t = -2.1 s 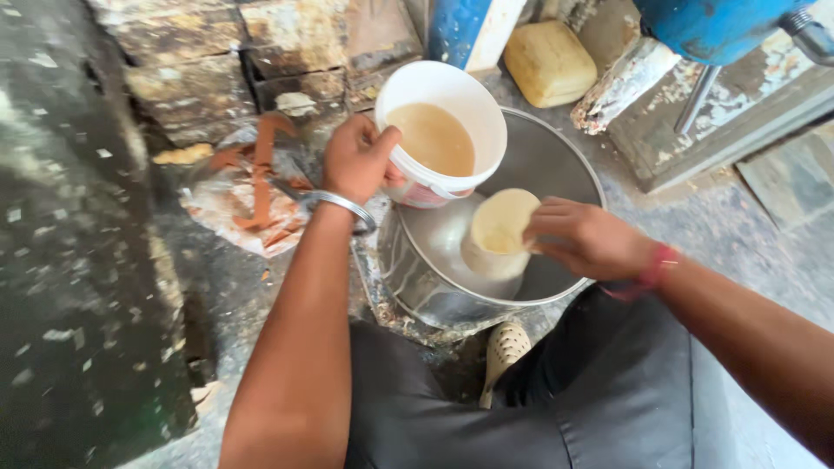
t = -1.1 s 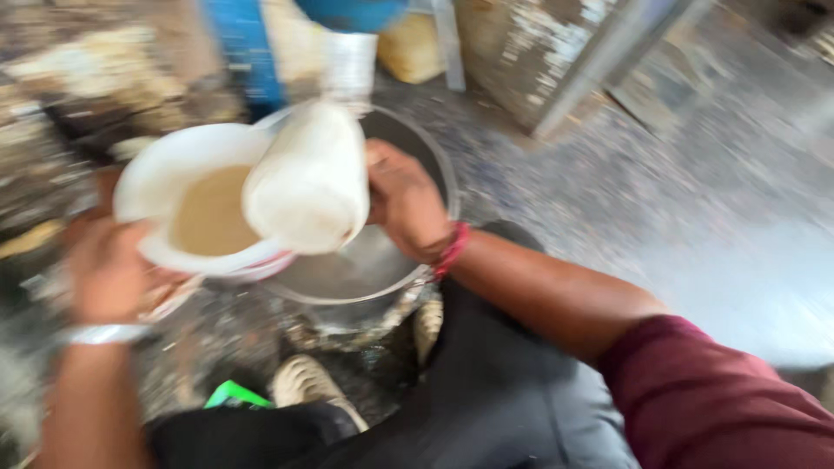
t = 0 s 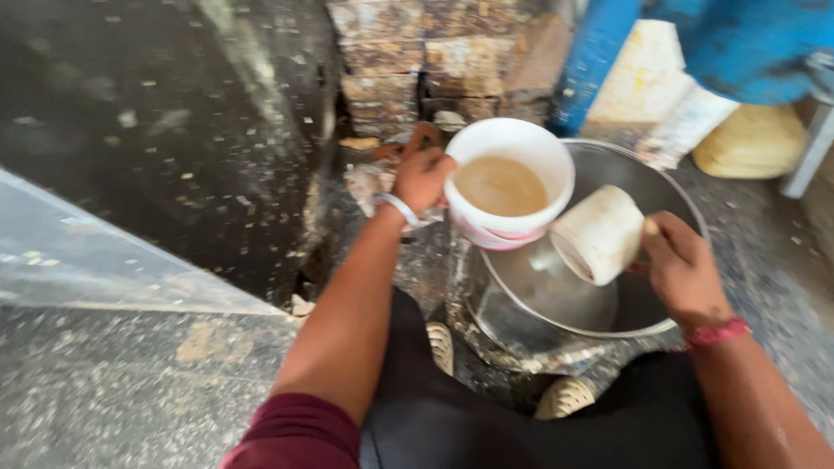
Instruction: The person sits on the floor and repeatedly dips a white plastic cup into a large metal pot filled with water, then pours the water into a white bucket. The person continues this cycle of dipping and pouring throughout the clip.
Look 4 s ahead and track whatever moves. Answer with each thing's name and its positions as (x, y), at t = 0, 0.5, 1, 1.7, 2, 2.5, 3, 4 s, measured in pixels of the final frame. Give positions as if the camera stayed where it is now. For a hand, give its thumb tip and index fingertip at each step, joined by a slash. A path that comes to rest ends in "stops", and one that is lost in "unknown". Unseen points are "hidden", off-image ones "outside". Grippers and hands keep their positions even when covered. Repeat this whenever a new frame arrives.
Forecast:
white plastic cup: (598, 234) (587, 236) (589, 238) (591, 237) (593, 238) (606, 231) (656, 213) (646, 209)
right hand: (646, 226)/(631, 234) (635, 221)/(623, 233) (638, 225)/(626, 234) (641, 224)/(628, 232) (641, 225)/(629, 231) (658, 219)/(643, 221) (705, 204)/(665, 178) (681, 209)/(655, 206)

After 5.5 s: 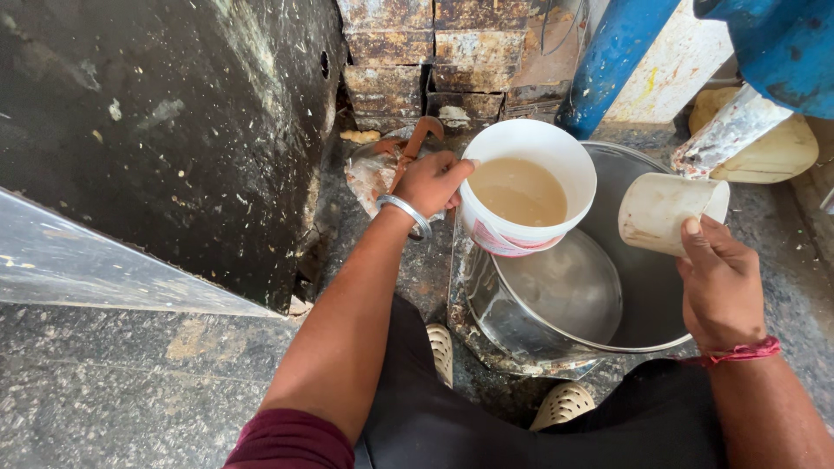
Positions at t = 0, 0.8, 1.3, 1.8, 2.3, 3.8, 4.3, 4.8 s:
white plastic bucket: (526, 186) (524, 186) (522, 186) (520, 186) (520, 185) (386, 240) (380, 260) (376, 256)
white plastic cup: (671, 214) (666, 213) (663, 214) (658, 215) (657, 217) hidden hidden (648, 252)
left hand: (473, 163)/(461, 184) (469, 161)/(460, 182) (467, 162)/(449, 178) (465, 160)/(447, 177) (464, 160)/(447, 176) (365, 261)/(365, 273) (366, 274)/(362, 283) (412, 347)/(361, 317)

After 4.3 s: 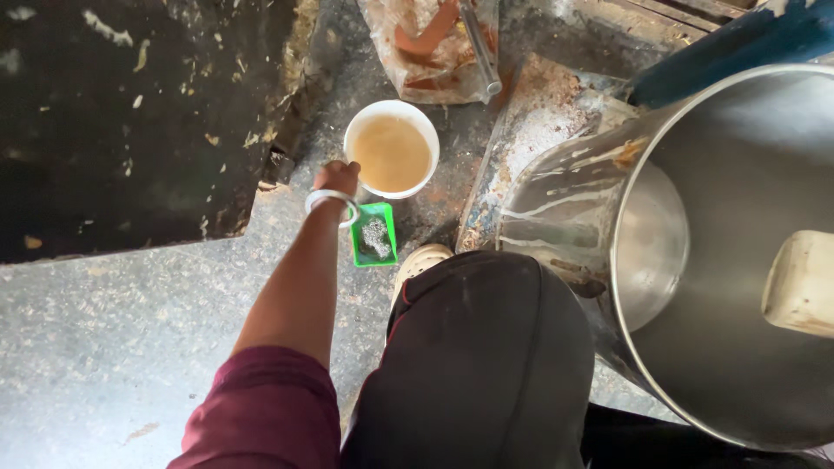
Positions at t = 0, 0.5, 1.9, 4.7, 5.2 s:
white plastic cup: hidden (819, 294) (752, 225) outside outside
green dish soap tub with scrubber: (374, 236) (373, 231) outside hidden hidden
left hand: (364, 154)/(355, 160) (404, 261)/(347, 211) outside unknown

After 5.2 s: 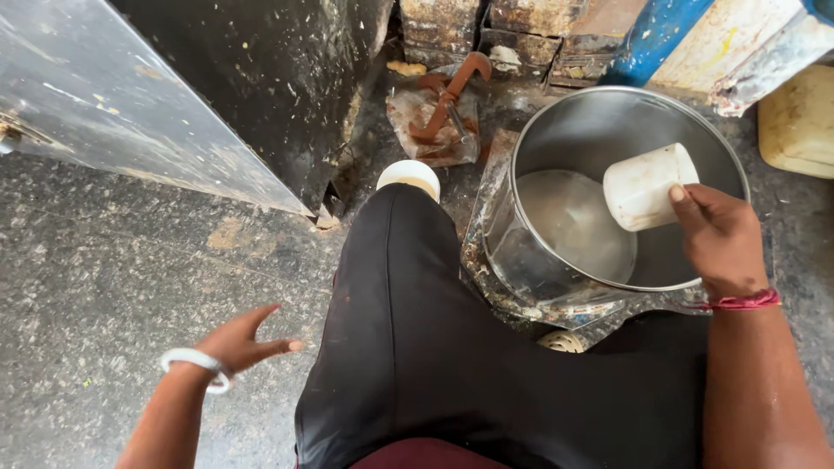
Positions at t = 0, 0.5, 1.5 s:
white plastic cup: (649, 186) (633, 194) (616, 186)
left hand: (301, 348)/(282, 298) (387, 193)/(351, 148) (573, 104)/(550, 62)
right hand: (674, 193)/(670, 199) (655, 200)/(650, 207) (649, 183)/(635, 198)

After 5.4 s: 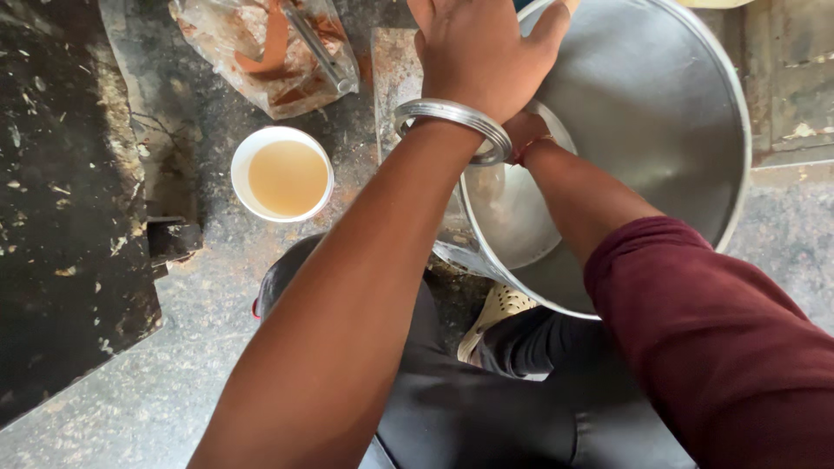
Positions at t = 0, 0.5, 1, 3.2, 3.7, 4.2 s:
white plastic cup: hidden (509, 102) (443, 99) (502, 219) (478, 222) (483, 146)
left hand: (562, 9)/outside outside outside (592, 1)/outside outside (557, 5)/outside
right hand: (479, 156)/(474, 117) (515, 141)/(510, 135) (525, 144)/(514, 119) (503, 234)/(484, 191) (486, 237)/(462, 202) (498, 174)/(486, 125)

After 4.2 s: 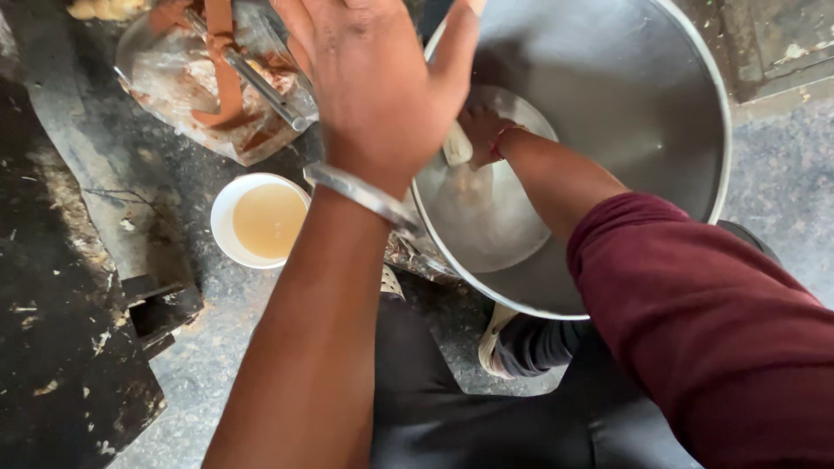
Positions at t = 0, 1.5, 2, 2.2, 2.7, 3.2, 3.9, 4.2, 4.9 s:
white plastic cup: (456, 143) (13, 297) outside outside (557, 150) (550, 122) (559, 119) (585, 116) (509, 118)
left hand: (467, 8)/outside (115, 86)/outside (238, 66)/(137, 43) (266, 53)/(171, 16) (391, 29)/outside (385, 102)/(265, 28) (454, 116)/(318, 33) (461, 133)/(367, 67) (453, 138)/(339, 70)
right hand: (477, 169)/(455, 121) outside outside outside (547, 264)/(647, 66) (523, 175)/(611, 67) (523, 180)/(643, 51) (539, 184)/(671, 54) (483, 176)/(563, 65)

